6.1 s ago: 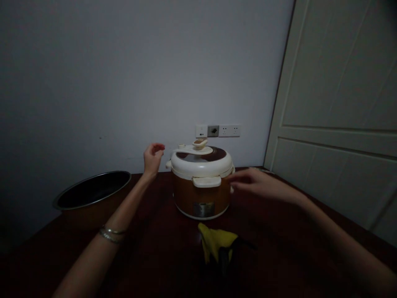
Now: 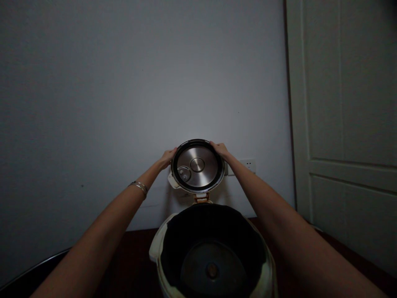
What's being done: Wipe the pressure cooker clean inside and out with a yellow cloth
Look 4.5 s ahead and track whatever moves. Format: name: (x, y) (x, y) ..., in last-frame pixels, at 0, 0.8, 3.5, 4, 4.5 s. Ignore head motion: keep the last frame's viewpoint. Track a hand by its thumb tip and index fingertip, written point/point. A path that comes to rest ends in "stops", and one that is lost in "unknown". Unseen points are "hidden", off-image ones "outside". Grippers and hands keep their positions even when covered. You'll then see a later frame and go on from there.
yellow and gray cloth: hidden hidden outside (244, 249) (233, 153)
left hand: (180, 147)/(181, 154) (175, 150)/(179, 154) (164, 206)/(168, 205) (167, 210)/(171, 208) (168, 213)/(173, 213)

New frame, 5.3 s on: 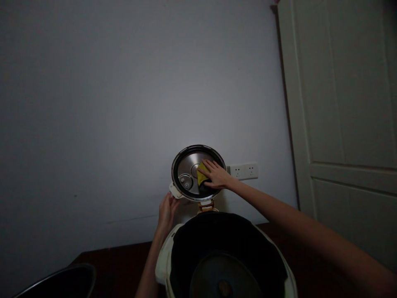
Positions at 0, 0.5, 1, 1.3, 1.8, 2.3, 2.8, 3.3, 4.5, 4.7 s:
yellow and gray cloth: (204, 173) (204, 175) (189, 172) (188, 169) (186, 170) (196, 161) (208, 171) (202, 187) (195, 173) (184, 172)
right hand: (205, 184)/(198, 169) (200, 187)/(199, 169) (189, 175)/(183, 169) (183, 174)/(178, 171) (186, 176)/(179, 172) (194, 166)/(190, 158) (209, 172)/(205, 168) (203, 189)/(200, 190) (196, 176)/(190, 171) (183, 176)/(177, 175)

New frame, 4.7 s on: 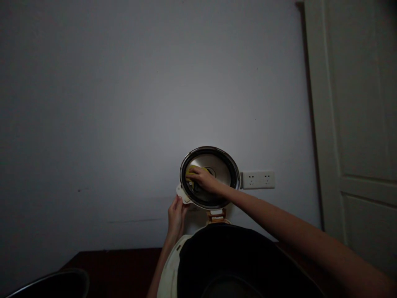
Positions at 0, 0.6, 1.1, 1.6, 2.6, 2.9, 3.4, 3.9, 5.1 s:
yellow and gray cloth: (193, 175) (206, 164) (220, 183) (203, 191) (195, 186) (196, 189) (202, 194) (195, 179) (197, 187)
right hand: (192, 179)/(186, 178) (207, 164)/(201, 162) (222, 180)/(220, 181) (205, 191)/(202, 190) (198, 187)/(194, 186) (197, 191)/(193, 191) (205, 195)/(200, 197) (197, 177)/(193, 175) (201, 192)/(191, 192)

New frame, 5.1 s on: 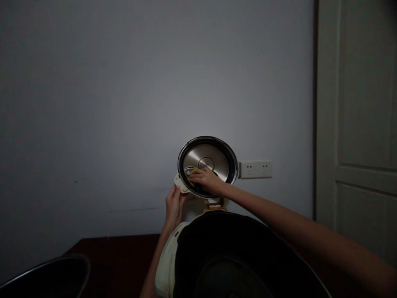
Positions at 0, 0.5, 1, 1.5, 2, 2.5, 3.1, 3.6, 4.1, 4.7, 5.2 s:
yellow and gray cloth: (194, 177) (196, 177) (206, 182) (199, 186) (195, 182) (192, 178) (202, 181) (188, 161) (215, 160) (200, 185) (187, 178)
right hand: (198, 182)/(189, 181) (200, 182)/(190, 180) (211, 187)/(202, 187) (200, 188)/(195, 186) (197, 182)/(195, 182) (191, 180)/(192, 180) (204, 178)/(203, 178) (190, 164)/(187, 165) (219, 160)/(214, 160) (205, 188)/(200, 187) (191, 182)/(187, 180)

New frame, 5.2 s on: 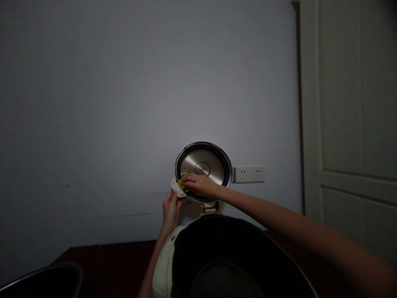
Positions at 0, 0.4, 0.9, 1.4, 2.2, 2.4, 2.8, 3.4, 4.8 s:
yellow and gray cloth: (184, 182) (196, 185) (182, 176) (186, 165) (186, 163) (194, 158) (190, 163) (203, 163) (202, 185)
right hand: (188, 186)/(184, 185) (202, 188)/(196, 189) (187, 179)/(180, 175) (192, 168)/(184, 167) (187, 170)/(184, 160) (198, 163)/(191, 156) (194, 170)/(186, 161) (208, 170)/(202, 159) (207, 187)/(204, 187)

